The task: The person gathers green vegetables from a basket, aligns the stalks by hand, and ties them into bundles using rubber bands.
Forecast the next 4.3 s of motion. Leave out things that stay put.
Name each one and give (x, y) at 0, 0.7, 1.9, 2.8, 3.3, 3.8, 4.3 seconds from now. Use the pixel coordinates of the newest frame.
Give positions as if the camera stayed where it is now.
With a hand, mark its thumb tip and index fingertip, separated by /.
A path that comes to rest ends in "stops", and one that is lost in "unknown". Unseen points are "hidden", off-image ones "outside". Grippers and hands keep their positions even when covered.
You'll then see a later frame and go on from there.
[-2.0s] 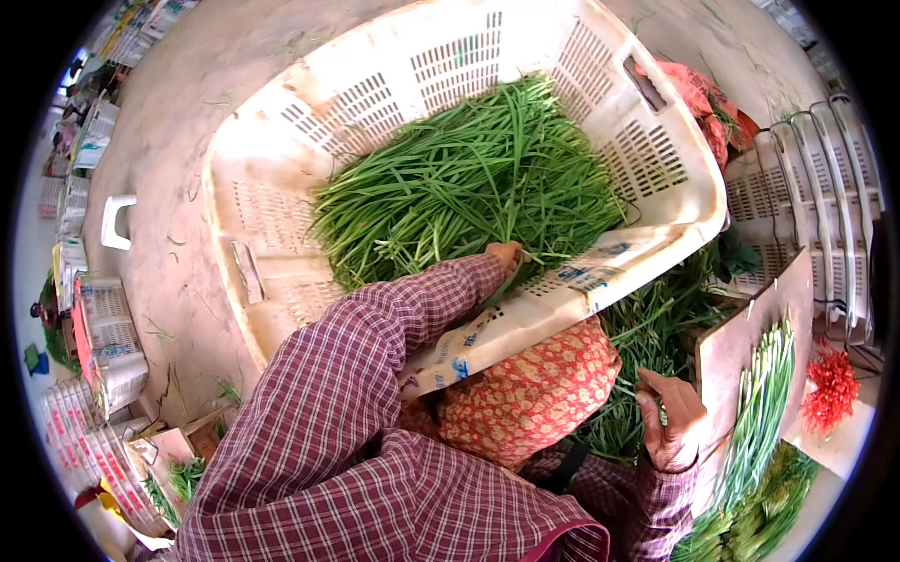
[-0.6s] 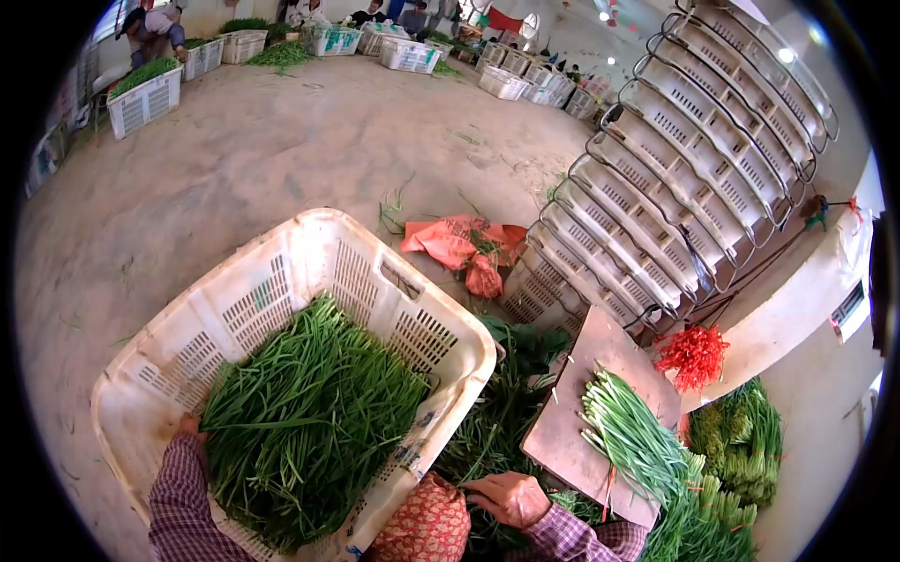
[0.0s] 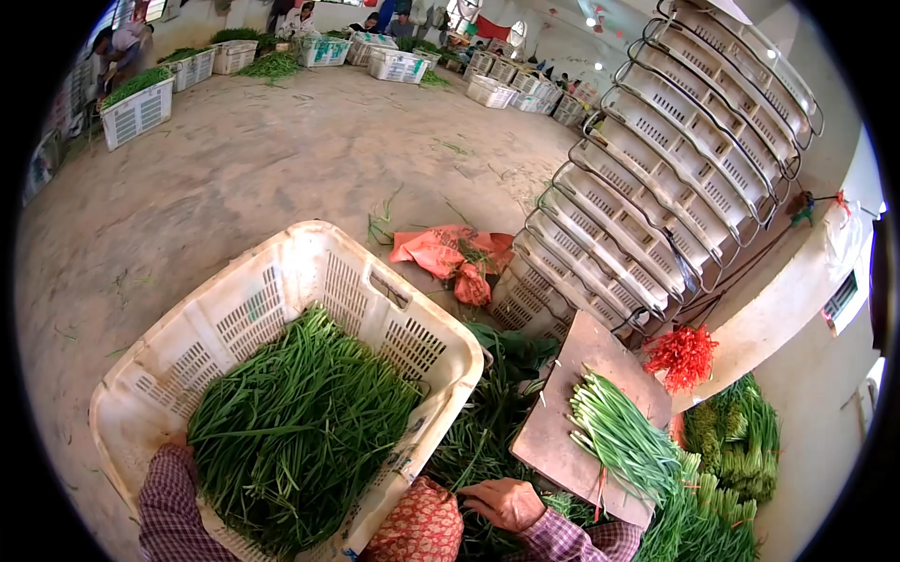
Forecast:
bunch of green garlic chives: hidden hidden (229, 414) (236, 398) (240, 403) (222, 336) (381, 304)
left hand: (201, 453)/(186, 427) (226, 497)/(197, 459) (212, 471)/(203, 453) (197, 430)/(188, 404) (254, 444)/(252, 424) (288, 458)/(252, 423) (284, 454)/(251, 426)
right hand: (468, 504)/(463, 489) (466, 503)/(459, 491) (229, 464)/(182, 408) (221, 428)/(215, 395) (225, 445)/(209, 408) (205, 327)/(214, 289) (411, 261)/(412, 258)

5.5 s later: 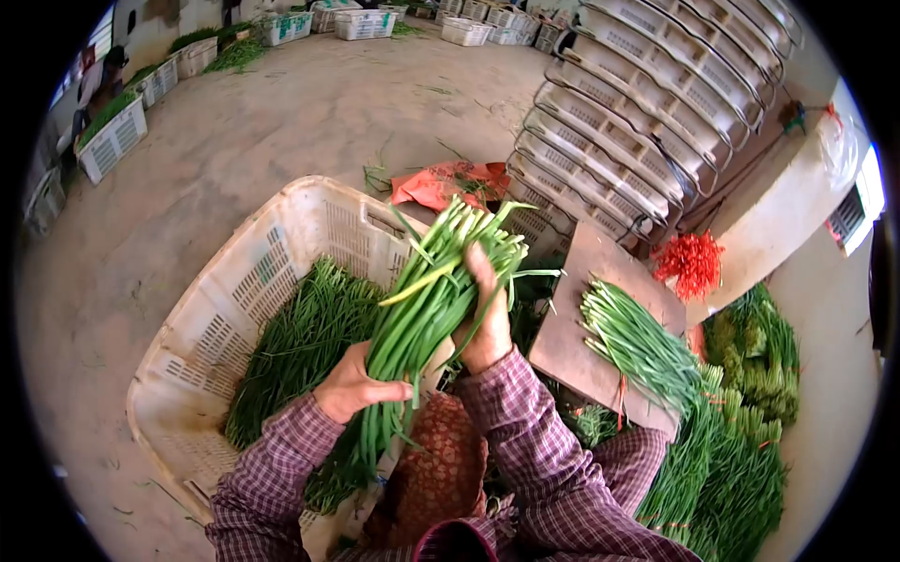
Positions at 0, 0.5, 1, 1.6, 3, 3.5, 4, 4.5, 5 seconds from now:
bunch of green garlic chives: (418, 316) (487, 383) (549, 423) (514, 435) (560, 461) (584, 470) (578, 469) (592, 472) (574, 461)
left hand: (410, 392)/(415, 364) (469, 455)/(469, 402) (538, 489)/(534, 434) (493, 499)/(496, 437) (513, 487)/(590, 444) (553, 476)/(619, 439) (553, 472)/(607, 437) (572, 469)/(625, 434) (544, 468)/(608, 430)
right hand: (480, 253)/(455, 244) (700, 302)/(680, 311) (621, 419)/(636, 382) (685, 361)/(689, 354) (645, 398)/(641, 394) (649, 431)/(643, 408) (651, 382)/(651, 381) (642, 454)/(652, 448) (672, 423)/(672, 418)

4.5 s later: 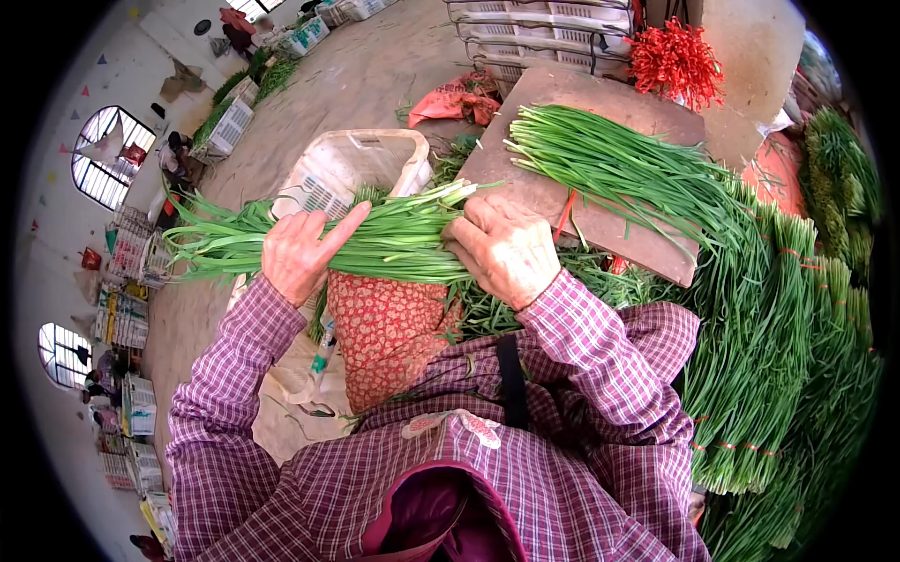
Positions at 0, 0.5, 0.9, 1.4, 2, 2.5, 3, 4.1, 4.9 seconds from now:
bunch of green garlic chives: (345, 242) (343, 237) (351, 241) (326, 250) (367, 270) (369, 281) (372, 285) (320, 275) (336, 261)
left hand: (328, 238)/(366, 203) (313, 239)/(344, 200) (333, 238)/(375, 205) (325, 301)/(333, 254) (359, 337)/(370, 276) (355, 344)/(367, 292) (355, 353)/(370, 289) (320, 328)/(331, 289) (356, 303)/(353, 270)
right hand: (460, 243)/(460, 232) (538, 210)/(550, 206) (450, 216)/(477, 220) (562, 217)/(571, 212) (474, 193)/(472, 181) (477, 177)/(488, 163) (502, 172)/(515, 174) (518, 178)/(517, 185) (378, 259)/(397, 250)

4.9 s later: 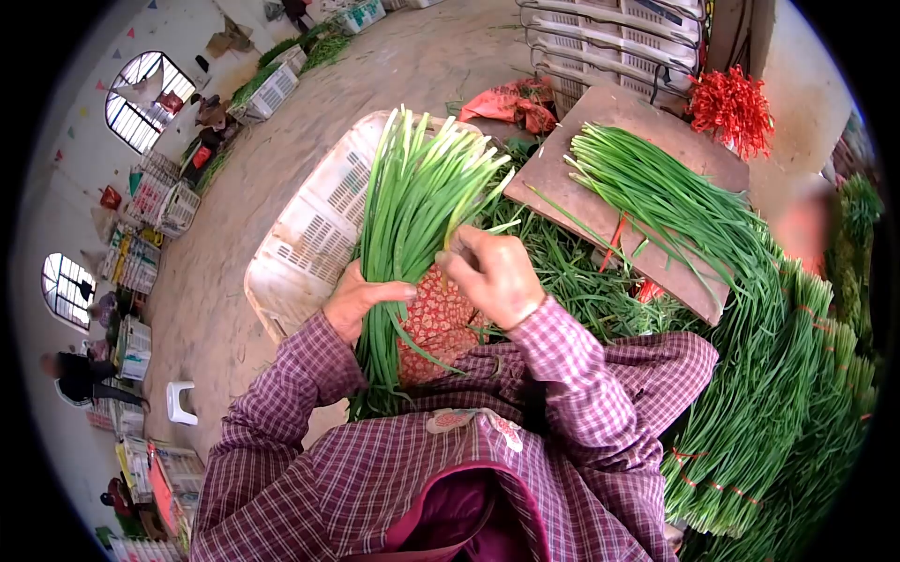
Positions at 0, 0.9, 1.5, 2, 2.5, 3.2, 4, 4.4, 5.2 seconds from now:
bunch of green garlic chives: (397, 246) (416, 266) (406, 261) (365, 239) (365, 247) (451, 238) (468, 274) (463, 279) (473, 312)
left hand: (412, 293)/(412, 257) (422, 325)/(427, 264) (398, 318)/(414, 273) (362, 291)/(383, 262) (364, 300)/(387, 275) (469, 301)/(473, 276) (415, 202)/(433, 169) (459, 189)/(468, 166) (385, 164)/(394, 174)
right hand: (448, 253)/(466, 247) (467, 216)/(467, 199) (661, 131)/(650, 128) (549, 285)/(546, 272) (570, 196)/(553, 201) (558, 141)/(507, 145) (471, 181)/(452, 170) (492, 174)/(467, 166) (621, 136)/(624, 148)

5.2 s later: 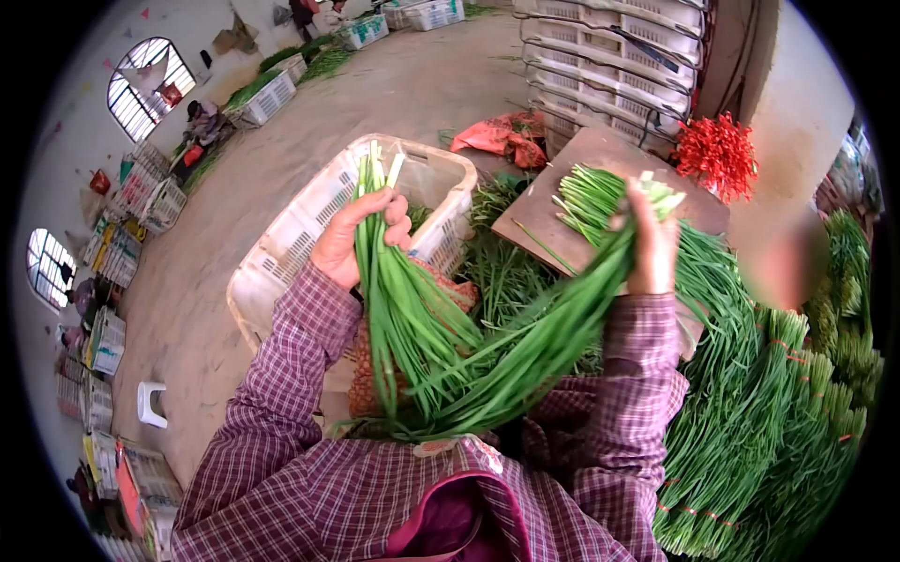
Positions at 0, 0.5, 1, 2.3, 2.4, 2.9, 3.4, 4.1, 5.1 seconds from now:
bunch of green garlic chives: (457, 337) (463, 296) (465, 303) (441, 226) (418, 195) (402, 168) (427, 163) (466, 329) (322, 197)
left hand: (382, 189)/(390, 200) (444, 232)/(451, 232) (416, 219)/(427, 212) (401, 93)/(411, 89) (363, 67)/(370, 67) (327, 56)/(326, 57) (390, 68)/(385, 62) (430, 189)/(488, 223) (373, 189)/(363, 174)
right hand: (607, 180)/(608, 191) (460, 176)/(468, 182) (492, 190)/(499, 184) (445, 244)/(474, 163) (486, 251)/(497, 204) (555, 236)/(558, 231) (398, 224)/(435, 230) (523, 136)/(489, 152) (541, 286)/(546, 265)

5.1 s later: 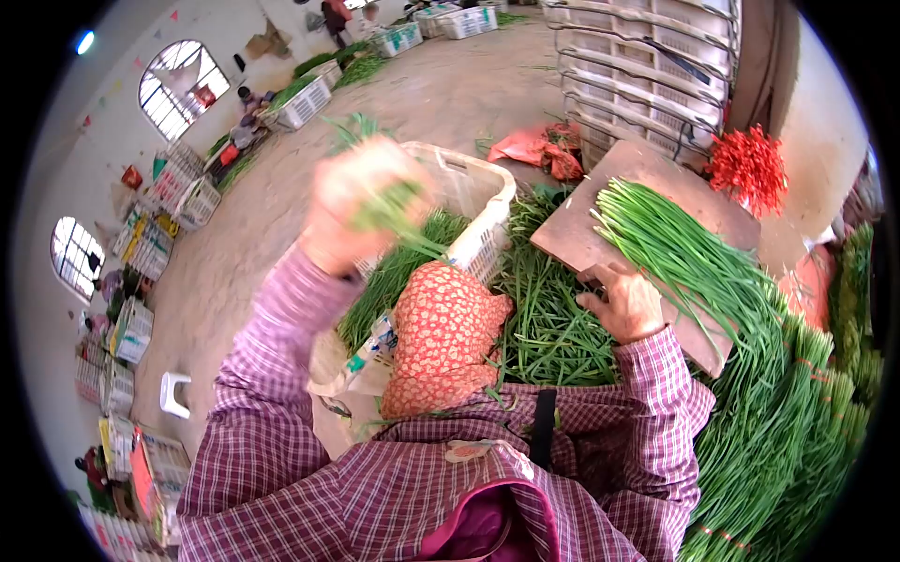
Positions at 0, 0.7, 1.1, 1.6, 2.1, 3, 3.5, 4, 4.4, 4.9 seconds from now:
bunch of green garlic chives: (380, 204) (424, 298) (428, 306) (425, 306) (428, 307) (431, 314) (439, 322) (441, 324) (406, 282) (400, 141)
left hand: (430, 198)/(421, 183) (491, 396)/(490, 389) (487, 394)/(497, 384) (492, 390)/(499, 385) (500, 389)/(498, 382) (491, 391)/(481, 389) (495, 407)/(485, 404) (507, 414)/(495, 412) (492, 351)/(495, 340) (281, 59)/(290, 46)
right hand: (583, 300)/(589, 279) (521, 326)/(519, 318) (470, 318)/(471, 315) (464, 307)/(471, 305) (526, 302)/(524, 305) (377, 222)/(376, 222) (390, 259)/(393, 256) (396, 225)/(398, 219) (525, 161)/(522, 156) (604, 216)/(610, 227)

